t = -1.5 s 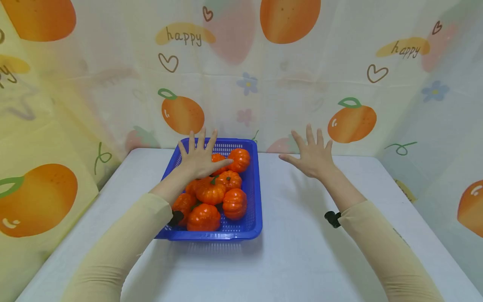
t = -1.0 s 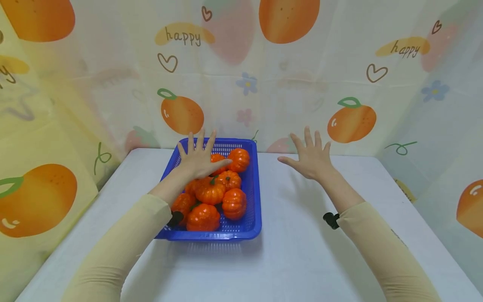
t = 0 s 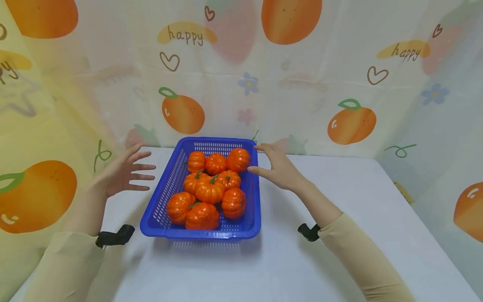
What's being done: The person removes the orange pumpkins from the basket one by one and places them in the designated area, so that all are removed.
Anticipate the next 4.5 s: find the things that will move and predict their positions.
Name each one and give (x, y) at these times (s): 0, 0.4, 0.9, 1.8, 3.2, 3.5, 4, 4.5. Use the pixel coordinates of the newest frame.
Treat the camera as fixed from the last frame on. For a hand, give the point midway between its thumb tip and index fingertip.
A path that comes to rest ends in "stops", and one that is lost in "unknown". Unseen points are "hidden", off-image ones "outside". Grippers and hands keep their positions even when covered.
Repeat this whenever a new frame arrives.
small orange pumpkin: (210, 190) (210, 190) (210, 190) (210, 188) (231, 162) (248, 152) (276, 145) (293, 154)
left hand: (145, 149) (156, 166) (161, 174) stops
right hand: (248, 157) (227, 165) (212, 171) (207, 188) (225, 159) (243, 149) (274, 142) (291, 151)

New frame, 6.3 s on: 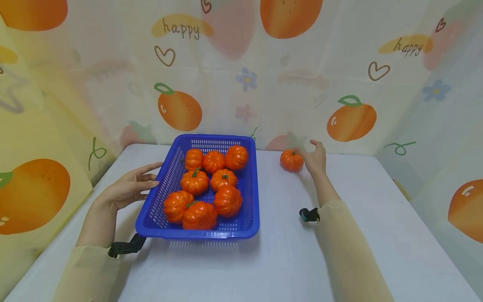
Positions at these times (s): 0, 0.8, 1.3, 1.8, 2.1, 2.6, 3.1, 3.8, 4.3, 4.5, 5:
small orange pumpkin: (228, 201) (228, 201) (228, 201) (228, 201) (226, 202) (226, 201) (228, 192) (292, 180) (329, 163) (334, 161) (336, 160)
right hand: (298, 144) (256, 142) (219, 179) (213, 196) (213, 199) (216, 198) (220, 192) (285, 175) (322, 161) (330, 159) (333, 158)

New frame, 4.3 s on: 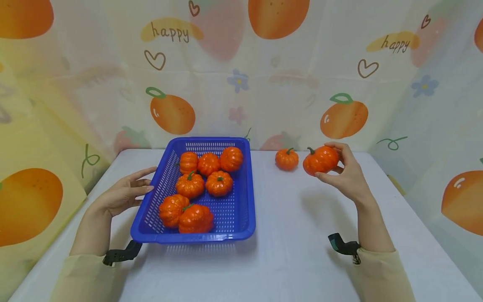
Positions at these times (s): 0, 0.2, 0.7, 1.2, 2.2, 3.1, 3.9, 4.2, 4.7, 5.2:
right hand: (315, 159) (323, 157) (327, 156) (322, 152) (312, 160) (316, 158) (323, 143) (317, 139) (276, 153) (223, 184)

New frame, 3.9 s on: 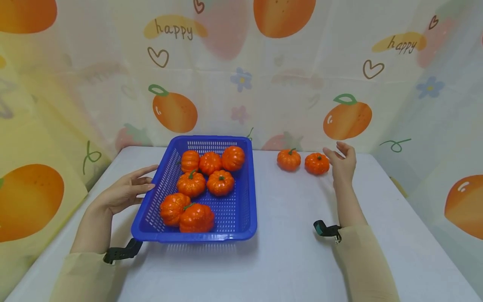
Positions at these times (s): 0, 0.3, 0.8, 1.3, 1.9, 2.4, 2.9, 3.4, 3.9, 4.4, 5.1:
small orange pumpkin: (197, 219) (197, 219) (197, 219) (197, 219) (197, 219) (197, 219) (200, 218) (205, 218) (203, 201) (208, 191) (242, 175)
right hand: (326, 144) (320, 140) (279, 154) (225, 184) (190, 204) (187, 214) (189, 218) (196, 210) (196, 198) (200, 190) (234, 173)

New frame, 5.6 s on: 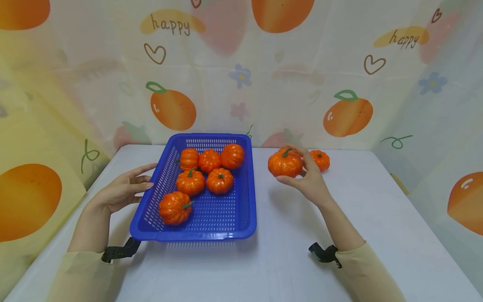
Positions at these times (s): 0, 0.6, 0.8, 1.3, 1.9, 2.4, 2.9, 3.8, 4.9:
small orange pumpkin: (285, 164) (326, 158) (340, 154) (349, 153) (348, 159) (346, 162) stops
right hand: (278, 160) (321, 150) (336, 147) (342, 151) (343, 158) (344, 160) (353, 153) (302, 129) (218, 157)

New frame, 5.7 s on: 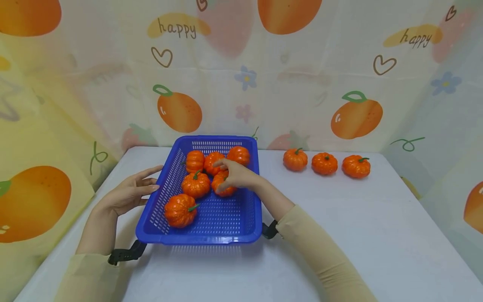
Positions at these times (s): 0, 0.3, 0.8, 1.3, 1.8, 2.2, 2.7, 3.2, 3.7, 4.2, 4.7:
small orange pumpkin: (224, 185) (220, 187) (216, 197) (214, 197) (212, 175) (217, 161) (238, 153) (270, 146) (296, 152) (299, 168) (298, 181)
right hand: (211, 178) (212, 185) (213, 194) (213, 196) (208, 175) (212, 162) (234, 152) (265, 145) (292, 150) (296, 166) (293, 178)

